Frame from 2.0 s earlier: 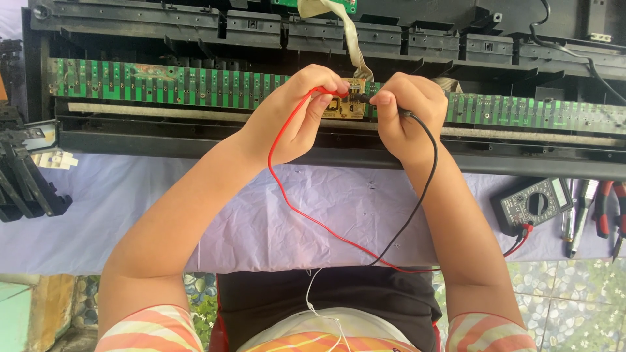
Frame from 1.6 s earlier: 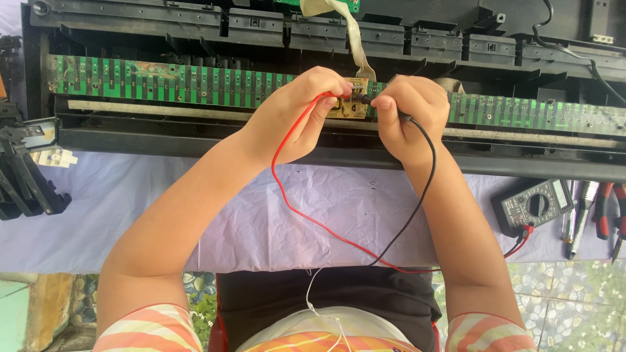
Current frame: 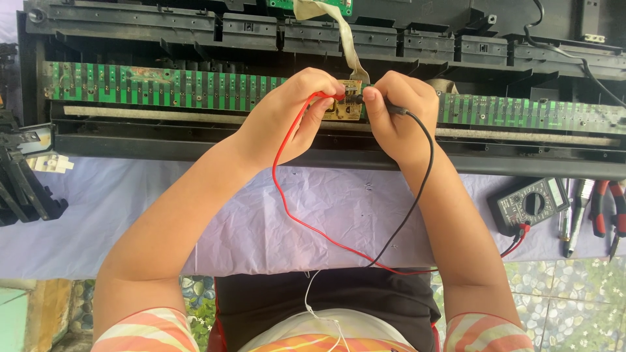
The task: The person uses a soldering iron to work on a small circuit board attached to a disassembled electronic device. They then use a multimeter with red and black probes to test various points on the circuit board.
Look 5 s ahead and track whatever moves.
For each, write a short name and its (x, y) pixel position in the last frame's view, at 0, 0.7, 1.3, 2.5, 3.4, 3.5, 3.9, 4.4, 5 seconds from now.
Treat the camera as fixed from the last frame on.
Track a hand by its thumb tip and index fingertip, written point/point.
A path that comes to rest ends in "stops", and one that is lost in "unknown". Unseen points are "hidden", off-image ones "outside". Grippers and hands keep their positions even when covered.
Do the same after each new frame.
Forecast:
black multimeter probe: (378, 103) (377, 103) (378, 102) (380, 105) (382, 106) (381, 105) (383, 104) (382, 105) (404, 104)
right hand: (371, 84)/(373, 106) (372, 83)/(374, 107) (372, 87)/(380, 106) (373, 83)/(377, 109) (371, 84)/(377, 110) (372, 83)/(377, 110) (372, 83)/(378, 111) (371, 84)/(376, 109) (408, 89)/(384, 102)

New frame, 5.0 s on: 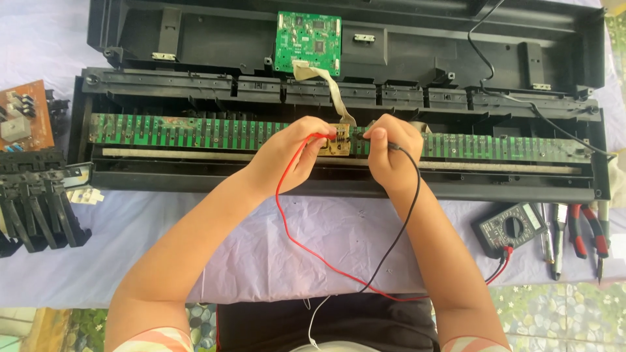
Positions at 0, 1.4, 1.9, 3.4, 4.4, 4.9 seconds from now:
red multimeter probe: (323, 136) (323, 133) (323, 134) (324, 134) (320, 127) (317, 122)
black multimeter probe: (381, 142) (376, 135) (376, 136) (376, 134) (379, 129) (375, 128)
left hand: (324, 141)/(330, 133) (322, 138)/(327, 129) (322, 138)/(327, 129) (323, 139)/(328, 130) (318, 130)/(321, 121) (312, 123)/(314, 115)
right hand: (383, 130)/(366, 141) (376, 112)/(362, 135) (375, 113)/(363, 136) (377, 110)/(363, 133) stops

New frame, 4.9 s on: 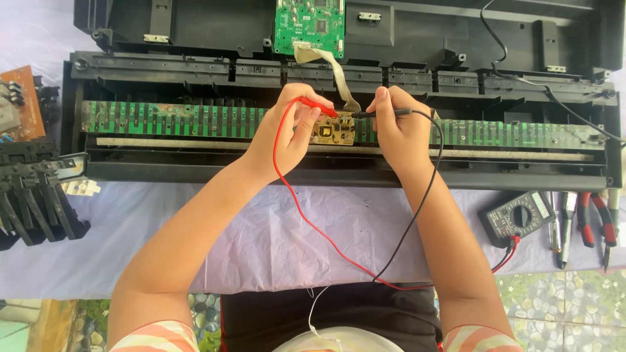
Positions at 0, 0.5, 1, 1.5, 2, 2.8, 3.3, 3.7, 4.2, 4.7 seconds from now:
red multimeter probe: (321, 108) (320, 107) (308, 101) (302, 100) (301, 101) (310, 108) stops
black multimeter probe: (381, 113) (390, 117) (377, 126) (377, 127) (375, 130) (362, 125) stops
left hand: (315, 108)/(317, 99) (314, 108)/(317, 101) (304, 101)/(306, 91) (297, 100)/(300, 89) (299, 101)/(302, 92) (307, 111)/(313, 103) (309, 112)/(315, 104) (309, 112)/(315, 105) (314, 114)/(321, 102) (314, 112)/(319, 101)
right hand: (384, 88)/(370, 114) (392, 91)/(372, 118) (369, 105)/(362, 127) (367, 107)/(362, 127) (369, 112)/(378, 138) (346, 113)/(345, 121) stops

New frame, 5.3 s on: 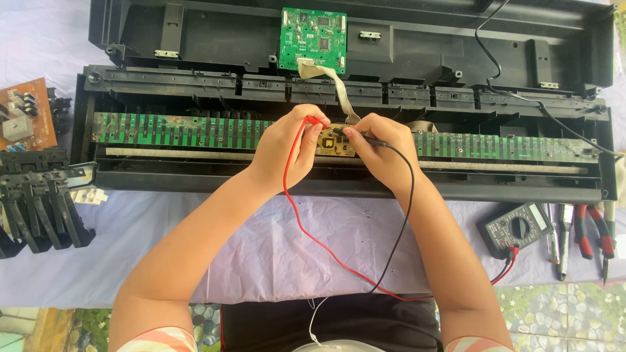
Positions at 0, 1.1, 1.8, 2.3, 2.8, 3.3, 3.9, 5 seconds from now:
black multimeter probe: (362, 138) (362, 138) (362, 137) (363, 138) (363, 137) (366, 144) (397, 151) (380, 158)
right hand: (348, 128)/(352, 136) (347, 129)/(352, 137) (347, 128)/(351, 136) (347, 127)/(350, 136) (348, 128)/(351, 136) (354, 129)/(352, 145) (394, 131)/(382, 151) (371, 140)/(371, 162)

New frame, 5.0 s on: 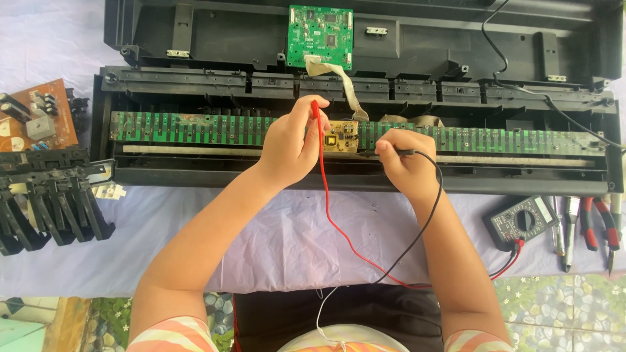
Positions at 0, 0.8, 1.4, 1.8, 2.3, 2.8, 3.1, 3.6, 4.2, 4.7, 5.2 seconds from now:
red multimeter probe: (317, 114) (314, 115) (321, 121) (321, 120) (317, 121) (317, 121) (309, 128) (332, 151) (337, 157) stops
black multimeter probe: (387, 154) (354, 163) (349, 164) (350, 164) (351, 165) (352, 163) (362, 157) (375, 146) (372, 147) stops
left hand: (317, 120)/(326, 107) (315, 119)/(324, 105) (330, 125)/(336, 114) (327, 125)/(333, 114) (323, 125)/(327, 120) (323, 125)/(327, 121) (320, 130)/(324, 126) (340, 148)/(342, 150) stops
right hand: (379, 136)/(378, 157) (338, 154)/(346, 164) (337, 156)/(345, 165) (337, 156)/(344, 165) (337, 156)/(345, 164) (338, 153)/(346, 163) (356, 142)/(357, 155) (375, 126)/(369, 146) (366, 127)/(364, 148) (365, 132)/(366, 152) (365, 131)/(367, 153)

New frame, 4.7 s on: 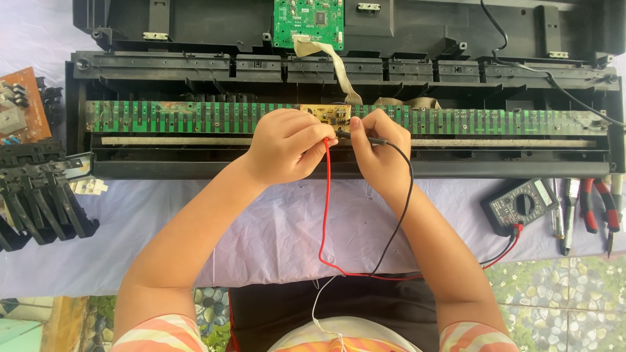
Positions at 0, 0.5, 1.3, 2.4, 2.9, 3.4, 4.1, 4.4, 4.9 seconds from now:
red multimeter probe: (329, 142) (330, 145) (327, 139) (327, 131) (330, 135) (330, 135) (322, 128) stops
black multimeter probe: (362, 138) (364, 137) (378, 137) (377, 132) (376, 132) (375, 132) (375, 135) (371, 136) (364, 136)
left hand: (329, 135)/(332, 140) (332, 139)/(335, 141) (335, 135)/(338, 137) (336, 129)/(339, 130) (338, 132)/(340, 134) (338, 133)/(341, 135) (332, 125)/(337, 126) stops
right hand: (358, 118)/(360, 140) (358, 117)/(361, 141) (384, 112)/(372, 134) (387, 110)/(374, 133) (387, 110)/(375, 132) (386, 110)/(374, 132) (386, 113)/(374, 134) (379, 115)/(368, 138) (368, 114)/(362, 138)

